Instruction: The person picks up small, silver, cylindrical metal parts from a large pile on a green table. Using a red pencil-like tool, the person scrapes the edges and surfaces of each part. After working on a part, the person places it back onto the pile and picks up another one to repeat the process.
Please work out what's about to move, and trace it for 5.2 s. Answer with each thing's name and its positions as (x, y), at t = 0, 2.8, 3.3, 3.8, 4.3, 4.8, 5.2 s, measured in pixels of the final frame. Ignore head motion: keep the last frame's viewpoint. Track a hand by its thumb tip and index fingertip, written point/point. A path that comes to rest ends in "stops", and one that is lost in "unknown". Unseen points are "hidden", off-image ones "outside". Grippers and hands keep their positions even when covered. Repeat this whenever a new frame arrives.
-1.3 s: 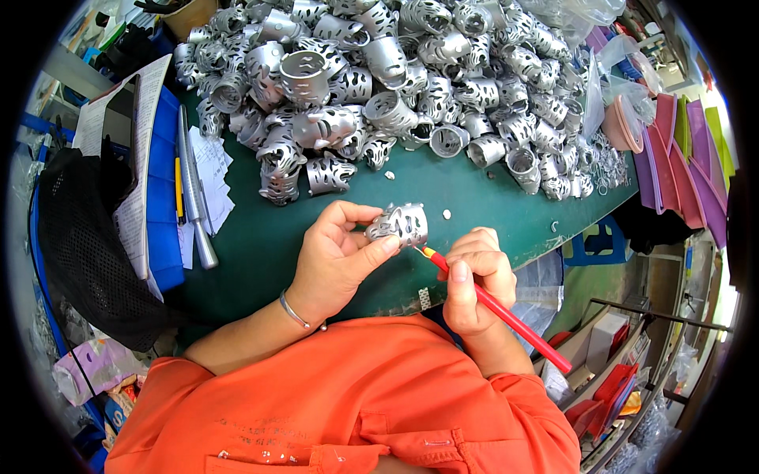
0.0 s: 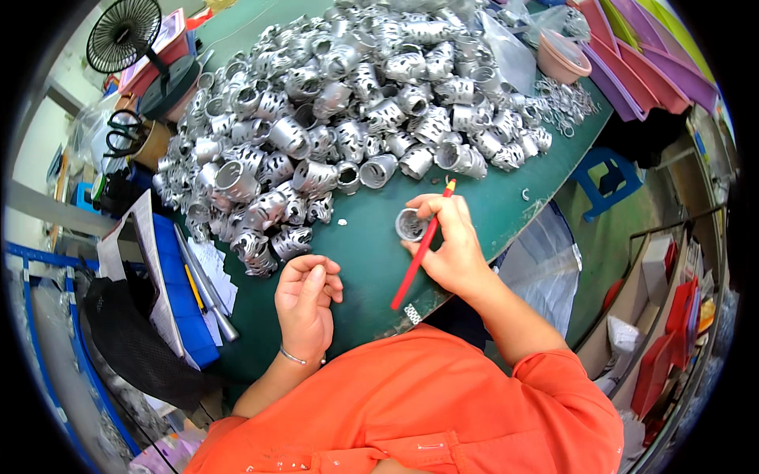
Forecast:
red pencil-like deburring tool: (422, 246) (455, 233) (479, 250) (462, 294) (463, 230) (473, 183) (437, 293)
long silver perforated metal cylinder: (412, 225) (417, 199) (413, 228) (412, 287) (398, 241) (355, 223) (355, 223)
short silver perforated metal cylinder: (461, 159) (461, 159) (461, 159) (461, 159) (461, 159) (456, 142) (401, 261)
right hand: (412, 241)/(427, 215) (416, 216)/(442, 190) (425, 238)/(445, 196) (416, 255)/(427, 257) (417, 191)/(436, 189) (474, 143)/(483, 141) (424, 256)/(437, 260)

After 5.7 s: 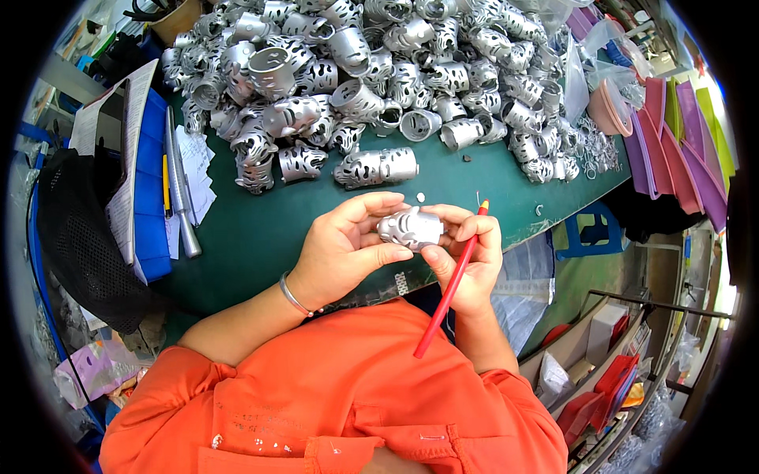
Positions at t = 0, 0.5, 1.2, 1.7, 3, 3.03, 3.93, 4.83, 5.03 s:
red pencil-like deburring tool: (452, 282) (451, 281) (478, 292) (477, 289) (471, 275) (476, 278) (468, 284) (457, 283) (465, 283)
short silver perforated metal cylinder: (410, 229) (407, 232) (398, 226) (396, 226) (388, 224) (387, 225) stops
left hand: (406, 250)/(406, 201) (403, 250)/(405, 213) (395, 246)/(397, 210) (395, 246)/(393, 212) (390, 249)/(391, 210) (389, 249)/(392, 210) (388, 249)/(390, 204) stops
right hand: (427, 248)/(459, 231) (431, 241)/(452, 222) (448, 258)/(450, 261) (447, 255)/(449, 258) (445, 230)/(453, 205) (447, 233)/(453, 213) (417, 246)/(428, 257) (408, 243)/(423, 244) (417, 241)/(431, 244)

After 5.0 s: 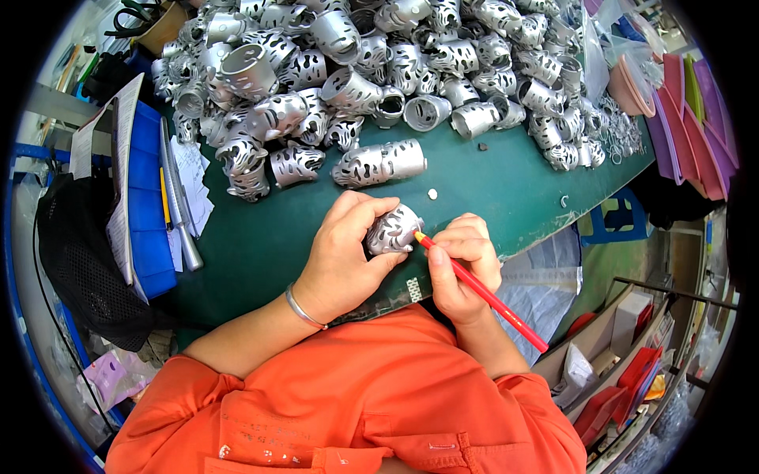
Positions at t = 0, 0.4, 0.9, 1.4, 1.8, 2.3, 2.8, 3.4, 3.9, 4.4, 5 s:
red pencil-like deburring tool: (482, 292) (469, 292) (459, 279) (494, 285) (505, 280) (500, 291) (503, 301) (462, 286) (453, 294) (457, 299) (489, 276)
short silver perforated metal cylinder: (393, 230) (394, 231) (403, 237) (421, 230) (398, 220) (398, 217) (395, 219) (410, 223) (405, 239) (402, 242) (390, 222)
left hand: (399, 252)/(396, 203) (398, 252)/(397, 206) (405, 259)/(409, 209) (387, 220)/(404, 206) (398, 235)/(387, 205) (399, 239)/(385, 210) (396, 237)/(383, 208) (372, 214)/(396, 206) (368, 213)/(413, 206) (358, 218)/(397, 187) (345, 205)/(375, 172)
right hand: (428, 244)/(443, 248) (411, 258)/(430, 253) (428, 236)/(437, 209) (440, 259)/(478, 228) (476, 225)/(476, 190) (441, 232)/(451, 238) (443, 240)/(454, 250) (409, 259)/(458, 226) (395, 274)/(457, 253) (410, 279)/(464, 257) (457, 216)/(449, 206)

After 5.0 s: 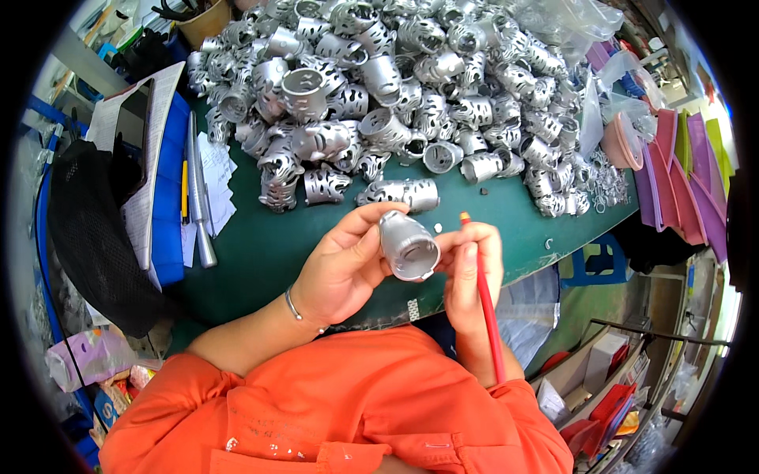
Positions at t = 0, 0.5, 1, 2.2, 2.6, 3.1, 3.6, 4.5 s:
red pencil-like deburring tool: (485, 299) (463, 271) outside (449, 243) (478, 298) (458, 296) (475, 303) (493, 209)
short silver perforated metal cylinder: (408, 246) (423, 237) outside hidden hidden hidden hidden hidden
short silver perforated metal cylinder: (482, 167) (482, 167) (482, 167) (446, 204) (425, 246) (417, 244) (432, 255) (383, 203)
left hand: (374, 228)/(398, 203) (388, 241)/(399, 207) (384, 236)/(393, 212) (404, 249)/(404, 221) (417, 286)/(420, 223) (384, 229)/(409, 224) (417, 285)/(420, 218) (383, 232)/(362, 188)
right hand: (464, 248)/(457, 239) (423, 243)/(467, 210) outside (435, 220)/(474, 215) (441, 244)/(454, 251) (424, 268)/(461, 254) (439, 279)/(473, 264) (482, 159)/(466, 166)

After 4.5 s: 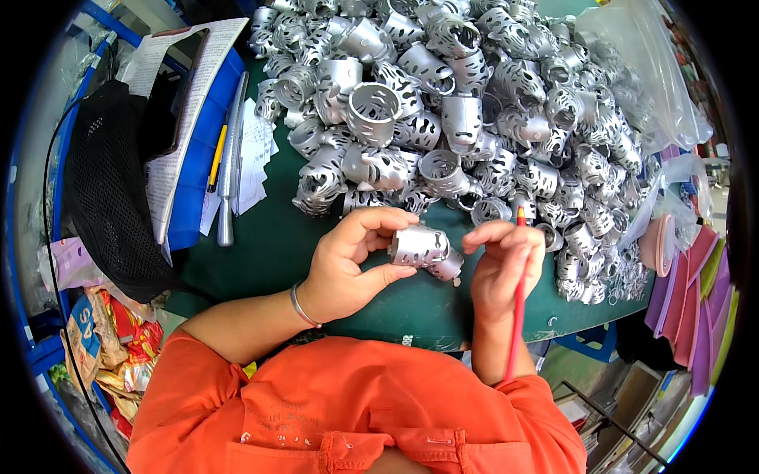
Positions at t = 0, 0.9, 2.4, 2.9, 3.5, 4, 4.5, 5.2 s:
red pencil-like deburring tool: (518, 294) (537, 365) (514, 336) (484, 353) (501, 402) (455, 334) (449, 373) hidden
short silver perforated metal cylinder: (420, 246) (410, 220) (407, 219) (405, 217) (415, 229) (411, 225) (387, 252) (388, 256)
dark bin with clear plastic liner: (534, 353) (481, 354) (508, 332) (508, 339) (471, 339) hidden hidden hidden
left hand: (409, 272)/(405, 226) (400, 244)/(395, 200) (399, 241)/(394, 198) (399, 241)/(390, 198) (409, 250)/(401, 207) (405, 252)/(390, 208) (394, 280)/(368, 232) (398, 282)/(371, 231)
right hand: (530, 244)/(512, 240) (519, 366)/(510, 374) (518, 350)/(521, 346) (490, 365)/(504, 352) (484, 373)/(476, 369) (453, 321)/(450, 323) (443, 358)/(442, 345) (363, 311)/(364, 301)

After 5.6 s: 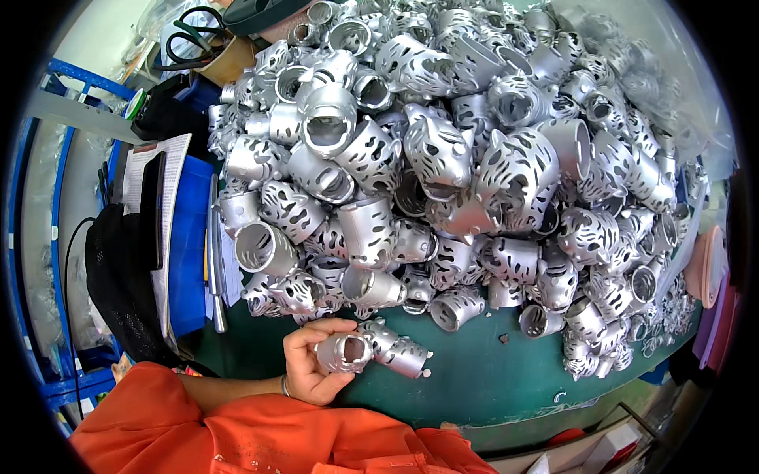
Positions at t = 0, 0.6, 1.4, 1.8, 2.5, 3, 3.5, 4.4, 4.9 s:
red pencil-like deburring tool: hidden hidden outside (441, 420) (431, 400) (424, 400) (417, 400) (435, 403) (439, 398)
short silver perforated metal cylinder: (344, 352) (357, 341) (356, 338) (351, 341) (366, 351) (366, 358) (358, 353) (371, 352) (373, 348)
dark bin with clear plastic liner: hidden (559, 416) outside stops
left hand: (354, 377)/(323, 333) (364, 365)/(334, 327) (347, 354)/(338, 313) (354, 364)/(327, 324) (359, 374)/(346, 327) (358, 378)/(339, 339) (353, 371)/(339, 329) (363, 374)/(348, 323) (371, 373)/(358, 325)
right hand: (393, 364)/(397, 354) (428, 310)/(433, 303) (500, 457)/(514, 453) (409, 390)/(435, 388) (383, 369)/(413, 352) (374, 375)/(407, 358) (369, 382)/(400, 360) (384, 366)/(413, 360) (391, 356)/(413, 350)

